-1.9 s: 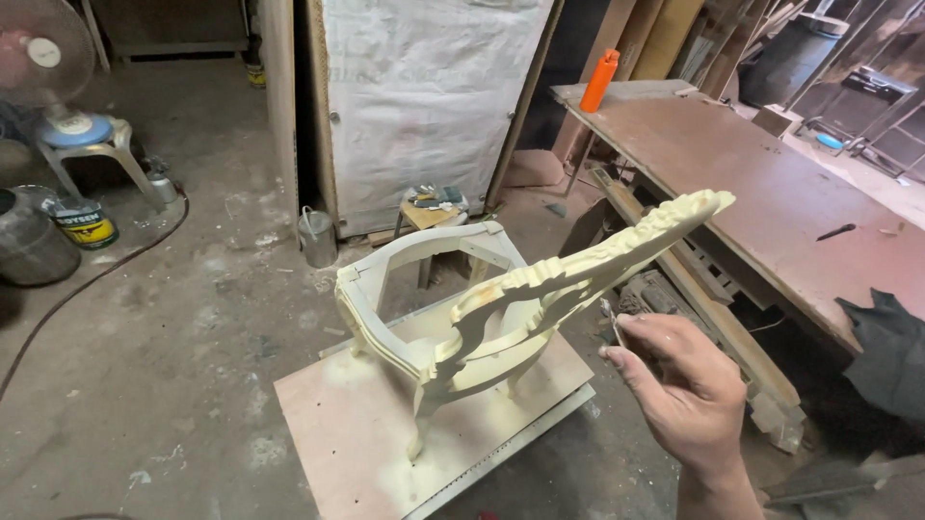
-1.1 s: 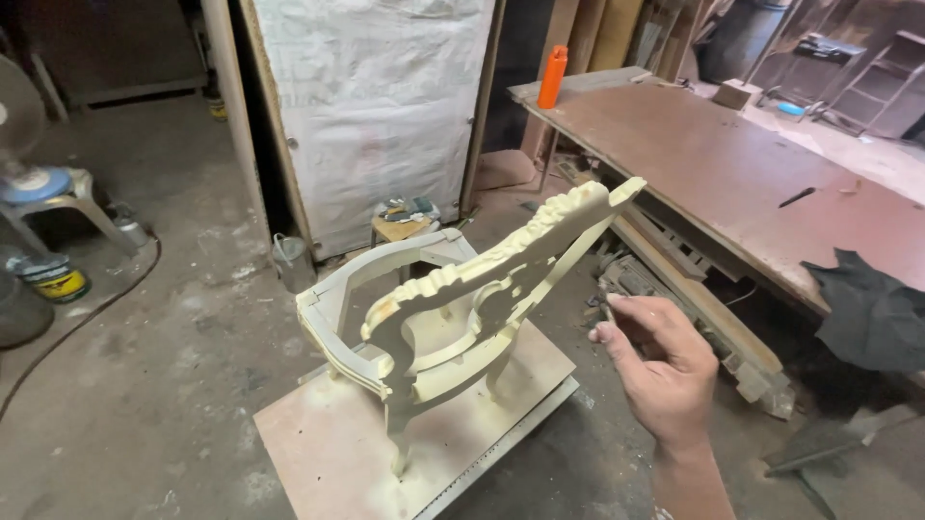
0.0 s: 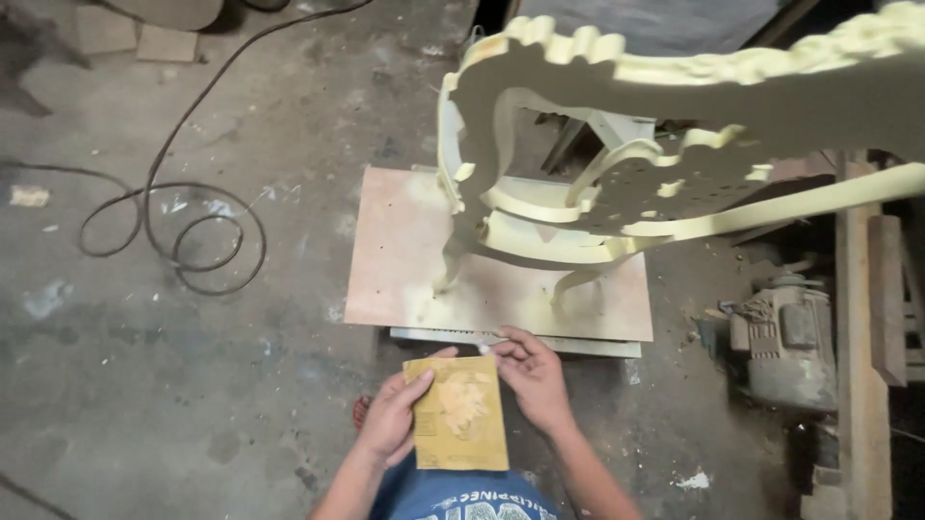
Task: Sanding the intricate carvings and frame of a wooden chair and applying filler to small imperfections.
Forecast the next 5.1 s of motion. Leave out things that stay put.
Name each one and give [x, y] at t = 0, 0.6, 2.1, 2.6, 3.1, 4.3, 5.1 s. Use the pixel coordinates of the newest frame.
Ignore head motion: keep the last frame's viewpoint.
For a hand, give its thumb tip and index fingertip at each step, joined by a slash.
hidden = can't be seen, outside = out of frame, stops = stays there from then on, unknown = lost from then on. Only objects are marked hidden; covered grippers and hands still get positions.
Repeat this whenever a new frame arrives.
cream carved wooden chair frame: [578, 202] [578, 202] [488, 149] [448, 163] [456, 207] stops
small metal putty knife: [494, 344] hidden hidden hidden [322, 139] [248, 21] [255, 47]
yellow sandpaper square with filler: [458, 412] [258, 369] hidden hidden [281, 78] [284, 53] [284, 86]
left hand: [431, 373]/[450, 356] [216, 343]/[244, 342] unknown
right hand: [491, 360]/[495, 333] [626, 265]/[590, 241] [415, 141]/[491, 155] [357, 152]/[436, 154] [336, 142]/[344, 134] [229, 26]/[243, 22] [238, 46]/[255, 45]

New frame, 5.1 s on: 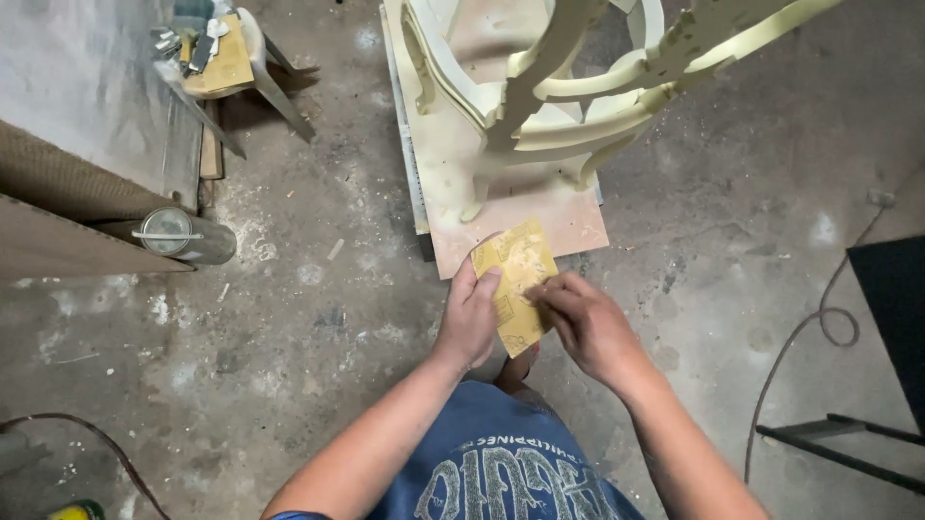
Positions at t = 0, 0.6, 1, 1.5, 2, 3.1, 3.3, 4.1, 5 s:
cream carved wooden chair frame: [578, 87] [578, 87] [578, 87] [564, 66] outside outside outside outside outside
small metal putty knife: [535, 293] [627, 273] [601, 167] [607, 155] [602, 82] [532, 125] [514, 61] hidden [497, 9]
yellow sandpaper square with filler: [520, 283] [544, 228] [543, 207] stops
left hand: [486, 268]/[494, 244] [524, 231]/[513, 227] [444, 209]/[407, 192] [459, 134]/[447, 120] [459, 16]/outside outside outside [457, 2]/outside outside
right hand: [543, 310]/[528, 297] [632, 277]/[627, 275] [610, 167]/[603, 151] [619, 150]/[618, 148] [617, 75]/[616, 73] [537, 126]/[533, 134] [521, 68]/[514, 77] [436, 155]/[436, 152] [510, 44]/[497, 6]

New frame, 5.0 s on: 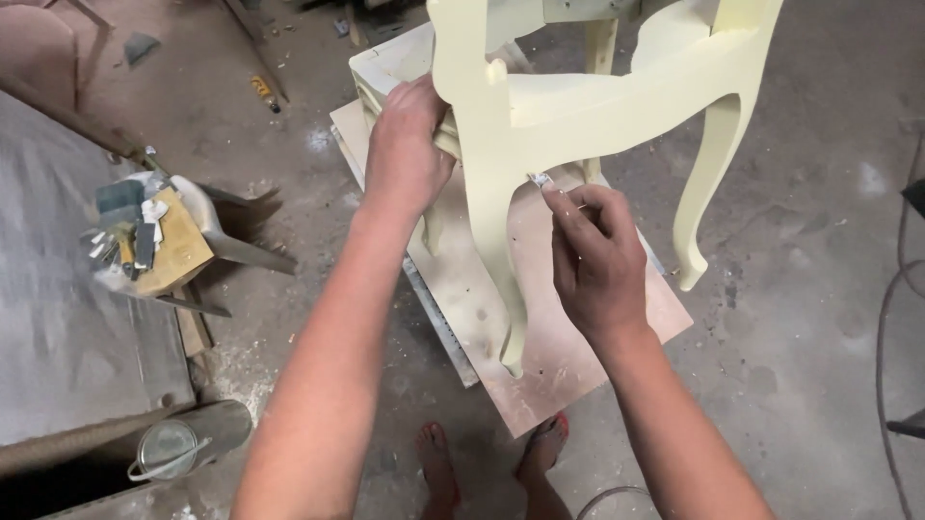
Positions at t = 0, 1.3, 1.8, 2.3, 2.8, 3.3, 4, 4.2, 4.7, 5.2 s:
cream carved wooden chair frame: [593, 116] [593, 119] [596, 121] [595, 119] [590, 121] [573, 103] [533, 121] [518, 117] [526, 119] [525, 130]
small metal putty knife: [543, 183] [533, 186] [532, 189] [516, 208] [527, 187] [593, 237] [503, 106] [458, 76] [461, 76] [463, 105]
left hand: [438, 128]/[450, 128] [426, 147]/[466, 100] [429, 148]/[466, 105] [431, 145]/[468, 108] [432, 141]/[468, 104] [433, 114]/[449, 108] [427, 127]/[472, 87] stops
right hand: [571, 218]/[549, 189] [555, 224]/[529, 188] [560, 229]/[537, 193] [549, 242]/[520, 217] [559, 234]/[532, 195] [608, 254]/[602, 244] [561, 123]/[512, 110] [512, 97]/[458, 80] [506, 106]/[463, 72] [491, 141]/[469, 102]

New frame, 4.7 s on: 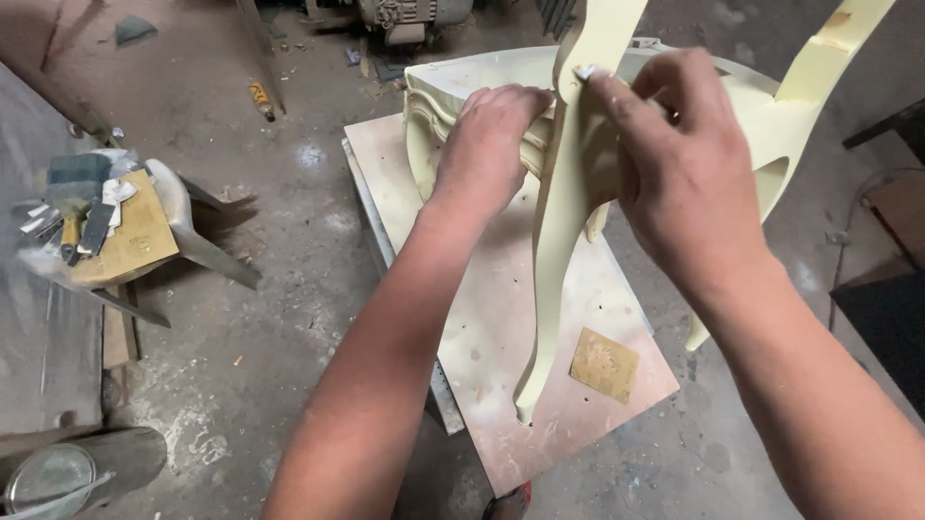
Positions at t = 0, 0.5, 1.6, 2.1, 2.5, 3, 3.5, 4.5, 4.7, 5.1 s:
cream carved wooden chair frame: [600, 144] [597, 155] [612, 134] [607, 129] [614, 126] [642, 131] [639, 129] stops
small metal putty knife: [590, 74] [579, 105] [610, 12] [588, 39] [599, 48] [628, 203] [545, 253] [542, 255] [558, 258] [631, 217]
left hand: [494, 143]/[551, 113] [494, 141]/[553, 111] [500, 146]/[550, 108] [494, 143]/[550, 104] [493, 141]/[551, 104] [478, 125]/[545, 108] [486, 125]/[538, 88] [483, 120]/[537, 97] [481, 120]/[541, 97] [483, 128]/[536, 86]
right hand: [625, 113]/[599, 68] [599, 147]/[589, 101] [640, 42]/[613, 8] [627, 68]/[598, 40] [644, 82]/[617, 41] [656, 234]/[641, 205] [592, 280]/[555, 259] [567, 292]/[549, 250] [605, 288]/[570, 258] [665, 245]/[649, 219]

